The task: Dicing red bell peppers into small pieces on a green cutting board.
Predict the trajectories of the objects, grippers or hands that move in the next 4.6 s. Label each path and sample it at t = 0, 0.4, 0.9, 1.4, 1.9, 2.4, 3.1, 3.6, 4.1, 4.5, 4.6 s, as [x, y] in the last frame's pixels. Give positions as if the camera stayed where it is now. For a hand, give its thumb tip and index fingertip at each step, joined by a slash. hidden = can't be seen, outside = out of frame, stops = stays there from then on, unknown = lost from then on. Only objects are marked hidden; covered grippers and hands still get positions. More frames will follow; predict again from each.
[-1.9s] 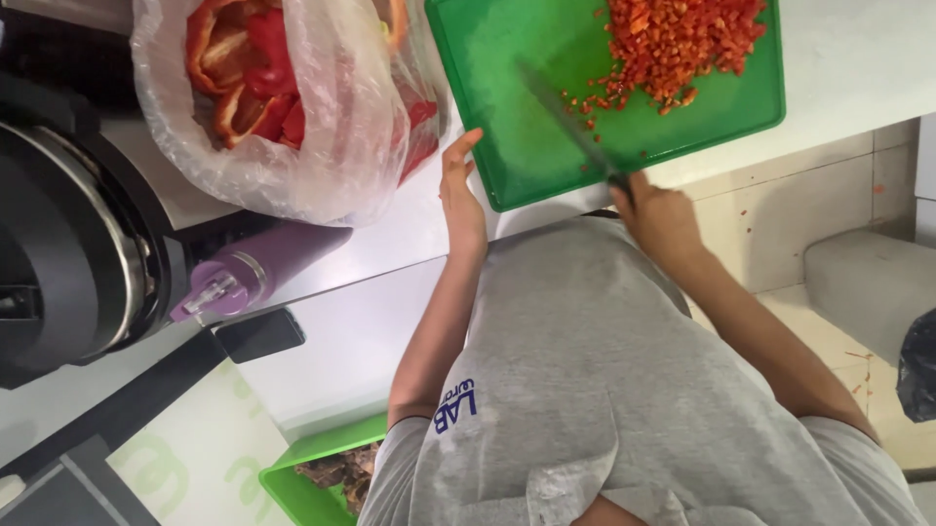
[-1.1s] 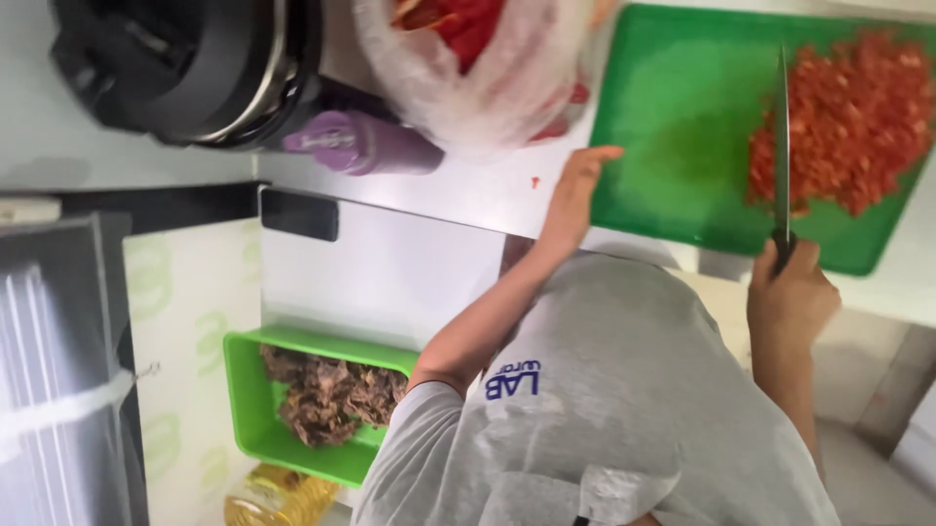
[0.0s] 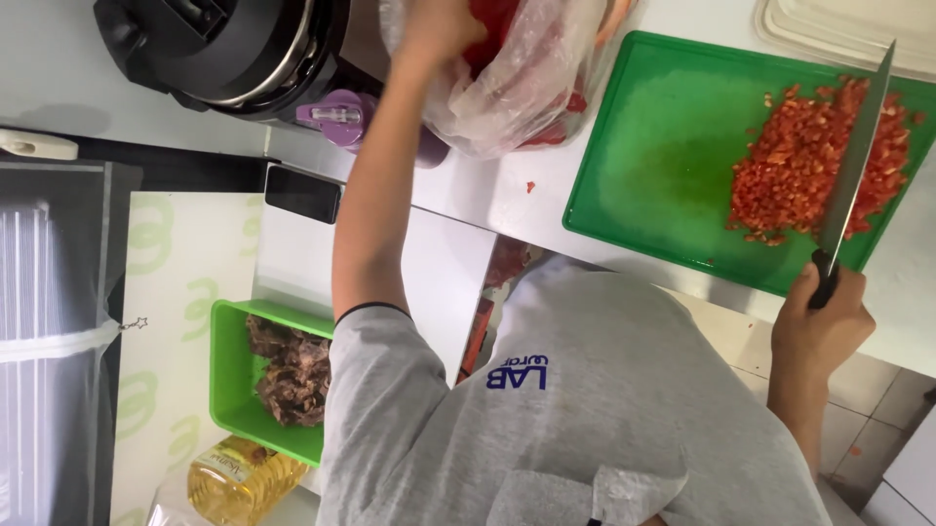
black-handled kitchen knife: [851, 183] [854, 180] [755, 212] [691, 202] [659, 183] [667, 188] [672, 150] [656, 165] [653, 175] [657, 163] [678, 195]
red bell pepper piece: hidden hidden [666, 191] [648, 167] [645, 161] [647, 158] [639, 163] [641, 156] [632, 159] [632, 161] [636, 165]
right hand: [810, 280]/[819, 280] [815, 274]/[823, 274] [747, 282]/[762, 278] [697, 268]/[713, 261] [669, 254]/[694, 264] [672, 249]/[700, 263] [680, 213]/[708, 224] [666, 221]/[696, 233] [671, 238]/[701, 247] [673, 223]/[702, 231] [688, 251]/[720, 257]

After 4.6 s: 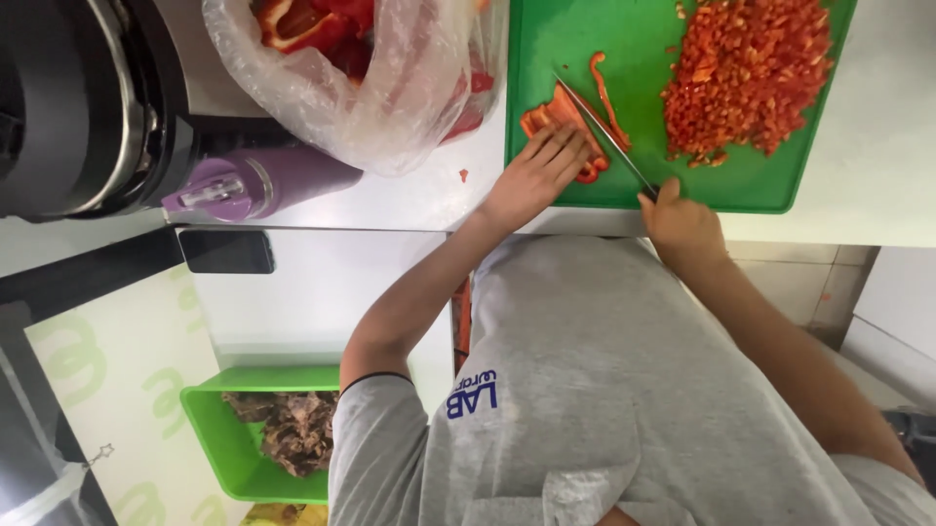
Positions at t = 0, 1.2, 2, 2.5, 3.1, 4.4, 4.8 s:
black-handled kitchen knife: [611, 143] [602, 132] [613, 121] [610, 111] [605, 128] [591, 129] [581, 121]
right hand: [634, 197]/[665, 196] [635, 191]/[662, 200] [635, 182]/[665, 180] [633, 167]/[661, 169] [632, 188]/[664, 192] [619, 186]/[651, 186] [605, 177]/[636, 177]

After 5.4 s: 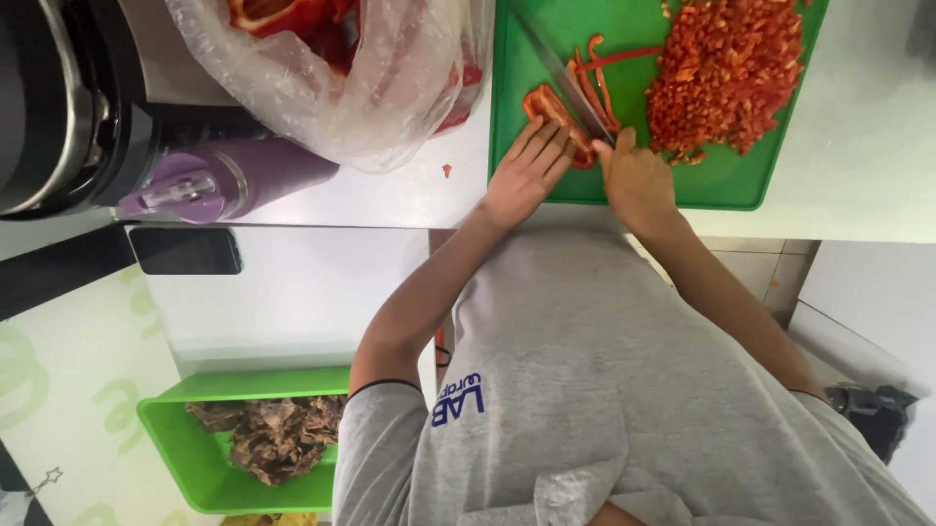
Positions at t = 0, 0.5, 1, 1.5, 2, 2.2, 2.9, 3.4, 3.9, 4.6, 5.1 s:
black-handled kitchen knife: [573, 91] [582, 129] [562, 98] [573, 111] [573, 91] [602, 90] [577, 124] [568, 110] [573, 118] [594, 140] [583, 142]
right hand: [596, 146]/[624, 149] [613, 182]/[645, 184] [592, 152]/[621, 148] [599, 166]/[632, 167] [596, 148]/[626, 151] [628, 160]/[646, 160] [603, 184]/[634, 189] [599, 176]/[630, 174] [599, 174]/[631, 176] [611, 188]/[640, 189] [608, 200]/[640, 204]

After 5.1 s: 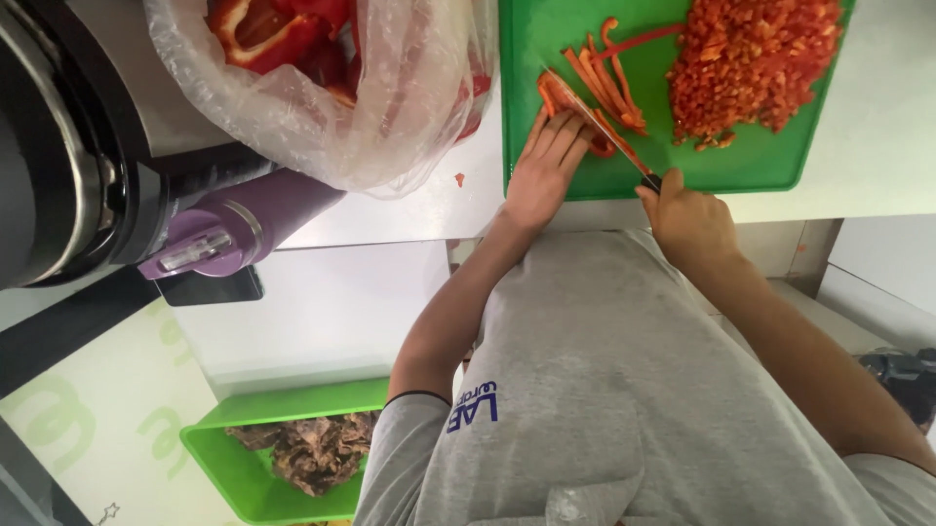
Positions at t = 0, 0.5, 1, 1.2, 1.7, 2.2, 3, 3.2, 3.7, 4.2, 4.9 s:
black-handled kitchen knife: [608, 134] [574, 108] [601, 110] [612, 108] [613, 132] [595, 107] [624, 100] [619, 129] [599, 124] [586, 97] [584, 84]
red bell pepper piece: [573, 113] [572, 117] [586, 118] [589, 120] [597, 111] [595, 105] [600, 107] [594, 111] stops
left hand: [576, 160]/[590, 123] [576, 162]/[589, 126] [587, 161]/[599, 130] [590, 160]/[601, 136] [598, 154]/[610, 128] [593, 151]/[605, 120] [590, 157]/[610, 122] [587, 158]/[605, 126] [587, 161]/[601, 128] [588, 165]/[602, 133] [589, 164]/[604, 143]
right hand: [638, 195]/[673, 197] [613, 163]/[650, 162] [626, 161]/[662, 165] [638, 168]/[672, 174] [638, 190]/[672, 194] [623, 170]/[655, 174] [649, 171]/[679, 178] [649, 193]/[683, 198] [627, 187]/[660, 188] [615, 162]/[647, 160] [607, 137]/[640, 138]

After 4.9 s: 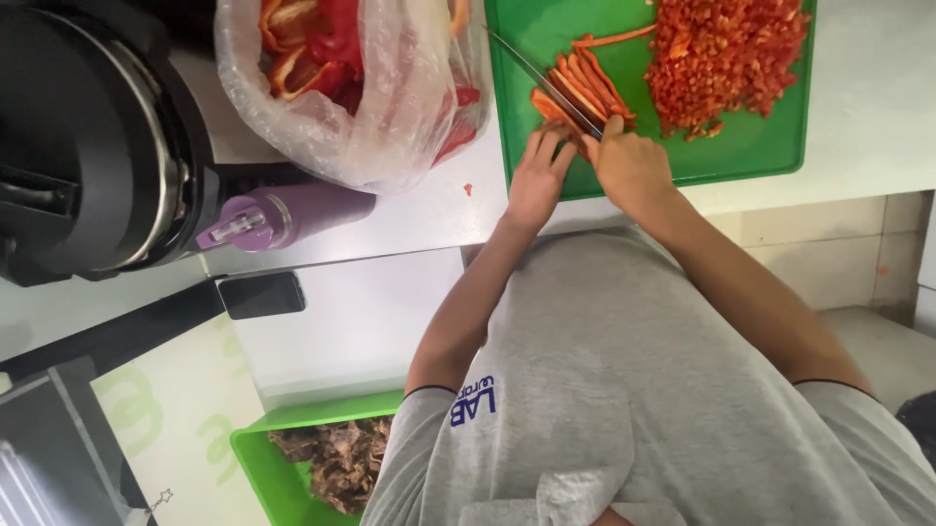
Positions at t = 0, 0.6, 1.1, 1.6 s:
black-handled kitchen knife: [556, 95] [589, 118] [579, 126] [568, 116]
left hand: [564, 162]/[573, 140] [559, 149]/[568, 127] [553, 147]/[560, 126] [553, 152]/[560, 124]
right hand: [583, 139]/[615, 138] [622, 173]/[649, 173] [608, 178]/[639, 180] [604, 169]/[634, 162]

